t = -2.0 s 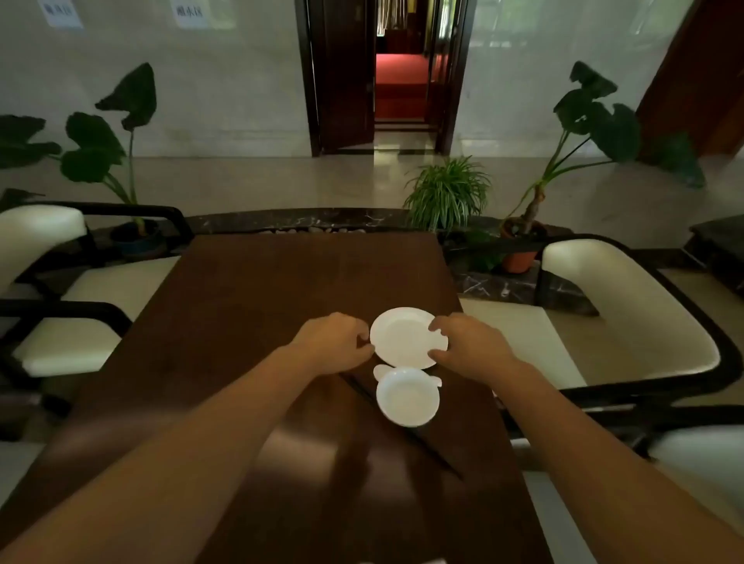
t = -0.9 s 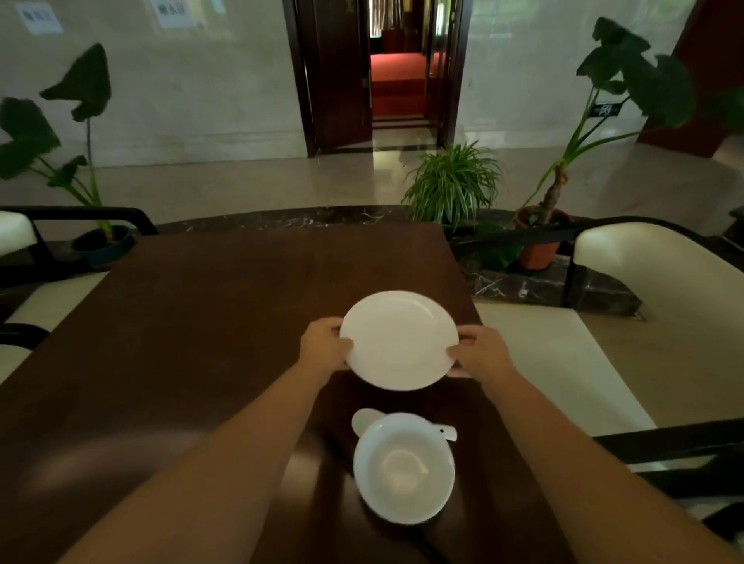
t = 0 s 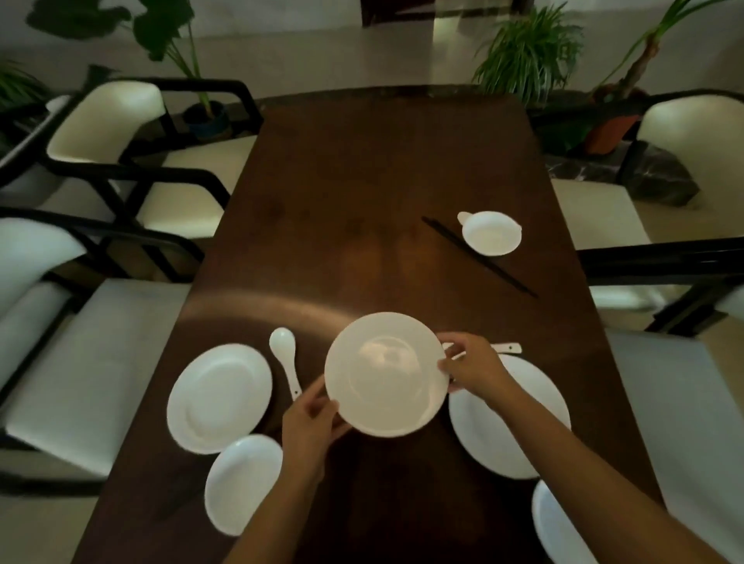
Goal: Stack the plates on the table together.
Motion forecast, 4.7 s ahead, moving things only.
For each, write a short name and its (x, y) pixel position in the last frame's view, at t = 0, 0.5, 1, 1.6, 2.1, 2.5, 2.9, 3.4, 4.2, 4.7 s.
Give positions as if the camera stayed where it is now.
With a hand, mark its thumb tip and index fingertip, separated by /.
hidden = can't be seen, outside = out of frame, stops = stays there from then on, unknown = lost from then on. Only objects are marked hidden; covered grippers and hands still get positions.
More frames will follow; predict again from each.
white plate: (386, 373) (385, 513) (384, 512) (399, 542) (399, 542) (399, 542) (399, 542) (399, 542) hidden hidden
white plate: (507, 421) (507, 421) (507, 421) (507, 421) (496, 413) (496, 410) (447, 415) (384, 486) (387, 502) (387, 501)
left hand: (338, 395)/(332, 369) (324, 531)/(325, 487) (325, 524)/(329, 481) (432, 471)/(445, 424) (471, 450)/(484, 433) (446, 438)/(446, 404) (390, 444)/(387, 423) (324, 532)/(323, 497) (327, 537)/(330, 513) (303, 494)/(287, 462)
right hand: (440, 362)/(430, 339) (443, 523)/(441, 487) (439, 526)/(443, 493) (564, 477)/(565, 448) (553, 413)/(552, 393) (552, 409)/(552, 388) (502, 415)/(497, 390) (437, 479)/(429, 453) (439, 487)/(429, 471) (371, 458)/(355, 433)

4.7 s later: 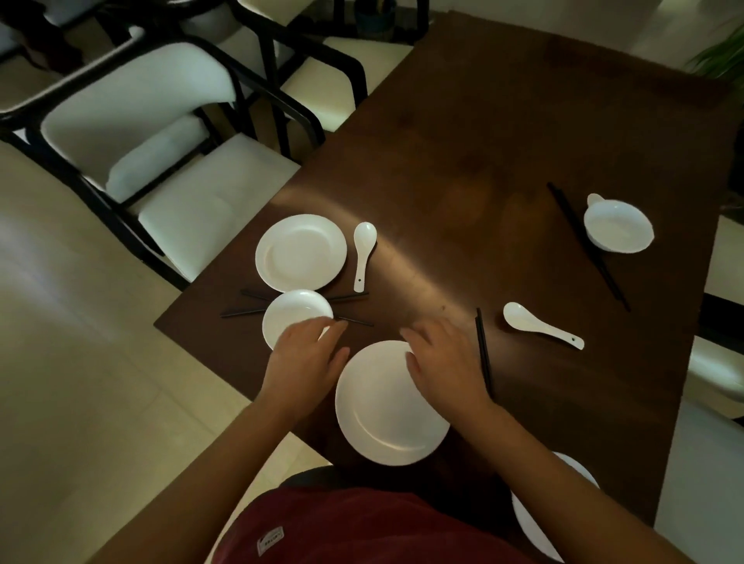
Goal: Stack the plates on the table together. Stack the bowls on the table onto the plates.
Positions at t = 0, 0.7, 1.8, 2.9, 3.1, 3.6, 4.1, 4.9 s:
white plate: (301, 252) (300, 253) (382, 290) (393, 401) (392, 401) (389, 406) stops
white bowl: (295, 316) (295, 316) (295, 316) (295, 316) (295, 316) (295, 316) (296, 323) (365, 357)
left hand: (341, 345)/(339, 317) (262, 239)/(259, 224) (332, 266)/(343, 256) (354, 372)/(358, 352) (352, 375)/(353, 348) (321, 367)/(324, 349) (268, 328)/(264, 305) (331, 350)/(347, 338)
right hand: (405, 350)/(401, 325) (332, 237)/(343, 221) (437, 310)/(442, 293) (444, 420)/(447, 408) (443, 417)/(445, 404) (408, 386)/(418, 360) (321, 321)/(330, 291) (400, 379)/(405, 358)

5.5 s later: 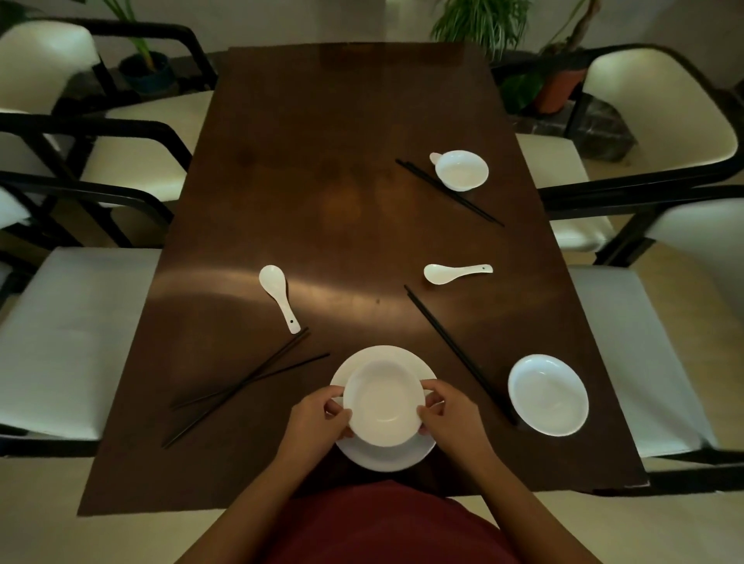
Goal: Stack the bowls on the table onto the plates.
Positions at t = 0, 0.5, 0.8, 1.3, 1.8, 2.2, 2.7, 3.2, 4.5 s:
white bowl: (462, 170) (462, 170) (462, 170) (462, 170) (462, 170) (462, 170) (462, 170) (462, 170) (439, 197)
white bowl: (548, 394) (548, 394) (543, 394) (538, 388) (397, 391) (388, 408) (384, 402) stops
left hand: (346, 410)/(354, 392) (361, 393)/(360, 363) (350, 402)/(358, 370) (352, 402)/(359, 372) (342, 385)/(349, 378) (350, 407)/(355, 381) (368, 344)/(372, 314) (439, 193)/(442, 177) (399, 205)/(406, 199)
right hand: (420, 406)/(413, 387) (538, 398)/(548, 375) (576, 417)/(581, 386) (572, 404)/(572, 377) (442, 385)/(424, 355) (426, 398)/(415, 369) (430, 347)/(428, 338) (487, 200)/(484, 187) (463, 210)/(466, 195)

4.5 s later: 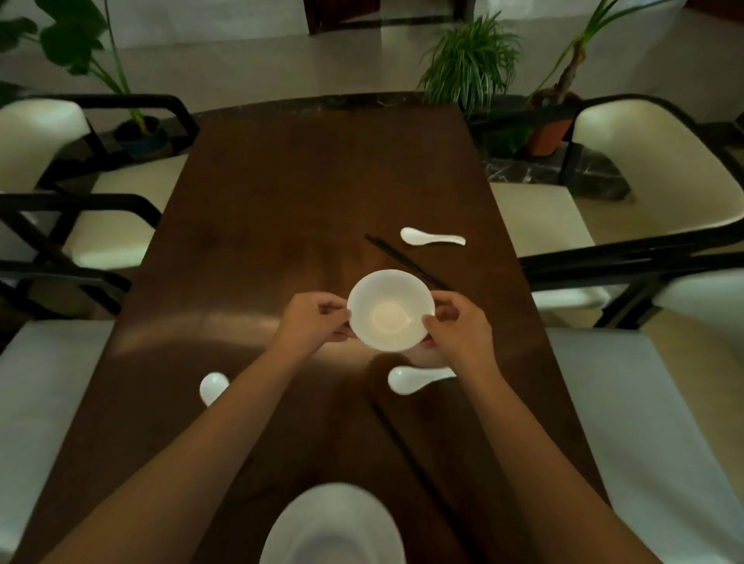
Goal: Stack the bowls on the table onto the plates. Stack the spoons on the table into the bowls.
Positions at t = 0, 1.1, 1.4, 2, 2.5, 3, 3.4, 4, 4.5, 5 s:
white bowl: (391, 310) outside outside outside stops
white ceramic spoon: (416, 378) (416, 378) (416, 378) (416, 378) (411, 378) (416, 376) (390, 360) (383, 352) (400, 341) (380, 305)
white ceramic spoon: (214, 388) (214, 388) (214, 388) (214, 388) (228, 400) (229, 393) (312, 360) hidden hidden hidden
left hand: (344, 320)/(350, 316) outside/(285, 562) outside/(284, 558) (244, 516)/(255, 513) (238, 415)/(232, 433) (248, 397)/(231, 414) (308, 376)/(314, 371) (371, 377)/(382, 365) (375, 371)/(384, 365) (359, 335)/(365, 329)
right hand: (421, 323)/(425, 303) outside outside/(377, 562) (409, 510)/(408, 488) (429, 380)/(421, 358) (426, 372)/(424, 361) (389, 359)/(389, 352) (380, 349)/(394, 350) (418, 316)/(414, 305) (443, 238)/(444, 226)

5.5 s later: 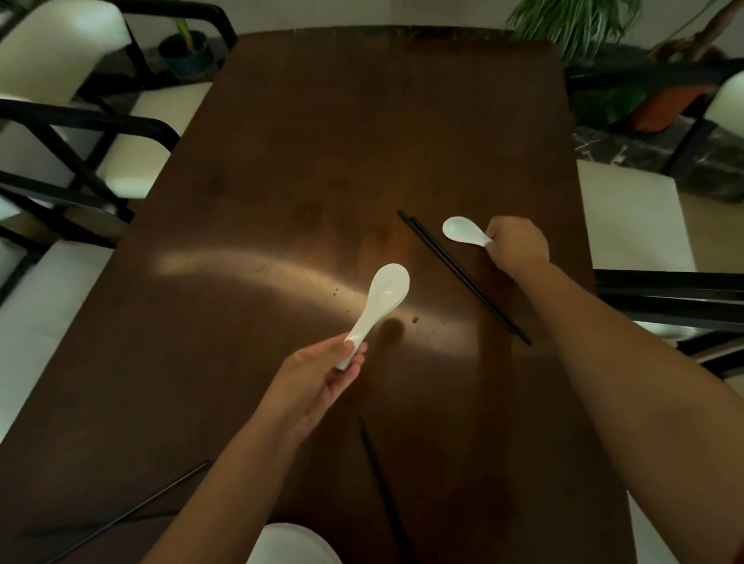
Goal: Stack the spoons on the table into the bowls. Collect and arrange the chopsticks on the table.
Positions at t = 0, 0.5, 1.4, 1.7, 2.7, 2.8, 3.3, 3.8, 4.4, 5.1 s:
white ceramic spoon: (468, 233) (418, 325) (352, 430) (337, 446) outside outside outside outside stops
white ceramic spoon: (378, 306) (371, 331) hidden hidden hidden hidden hidden hidden hidden hidden
pair of black chopsticks: (386, 491) (386, 491) (386, 491) (386, 491) (386, 491) (386, 491) (386, 491) (416, 516) (416, 520) (240, 411)
pair of black chopsticks: (126, 515) (126, 515) (126, 515) (126, 515) (126, 515) (126, 515) (126, 515) (119, 517) (158, 465) (169, 464)
left hand: (350, 346)/(358, 340) (344, 382)/(355, 375) (270, 537)/(309, 516) (234, 563)/(262, 548) outside outside outside (126, 545)/(130, 505) (117, 495)/(127, 479) (121, 430)/(130, 425)
right hand: (491, 242)/(490, 237) (403, 345)/(400, 346) (324, 470)/(375, 395) (321, 473)/(348, 430) outside outside outside outside outside (150, 534)/(169, 512)

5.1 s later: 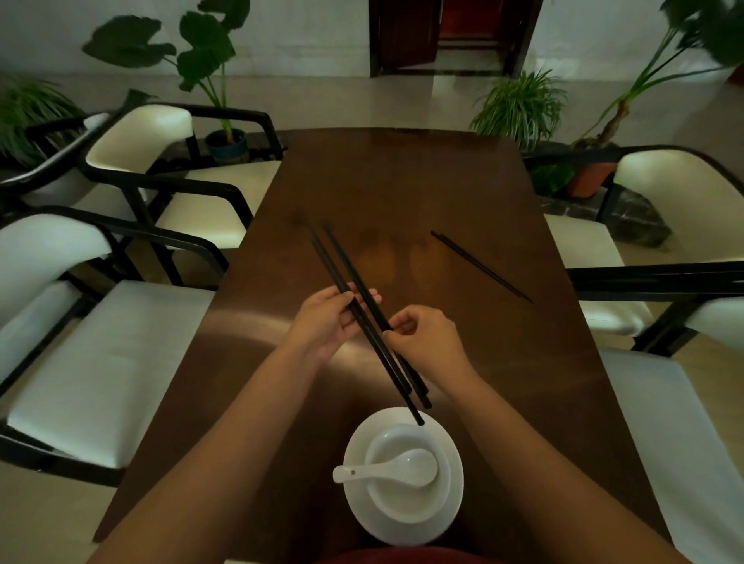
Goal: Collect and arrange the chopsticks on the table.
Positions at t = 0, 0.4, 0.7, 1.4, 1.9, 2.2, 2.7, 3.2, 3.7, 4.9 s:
pair of black chopsticks: (480, 266) (480, 266) (480, 266) (477, 261) (486, 272) (455, 276) (410, 324) (404, 343) (415, 211) (397, 245)
pair of black chopsticks: (379, 317) (387, 348) (402, 335) (407, 312) (414, 317) (417, 339) (427, 353) (404, 344) (415, 212) (398, 244)
pair of black chopsticks: (364, 323) (381, 352) (398, 339) (406, 307) (411, 310) (413, 335) (422, 348) (406, 342) (413, 209) (392, 248)
left hand: (351, 294)/(361, 287) (376, 310)/(387, 309) (390, 303)/(398, 299) (394, 291)/(399, 287) (401, 291)/(409, 287) (411, 298)/(425, 297) (421, 297)/(441, 297) (416, 306)/(431, 312) (324, 307)/(379, 309) (354, 320)/(385, 317)
right hand: (381, 331)/(386, 325) (381, 354)/(382, 349) (401, 341)/(399, 339) (501, 280)/(503, 275) (499, 296)/(502, 299) (503, 256)/(487, 246) (438, 252)/(429, 256) (398, 266)/(392, 282) (422, 132)/(410, 165) (397, 189)/(396, 198)

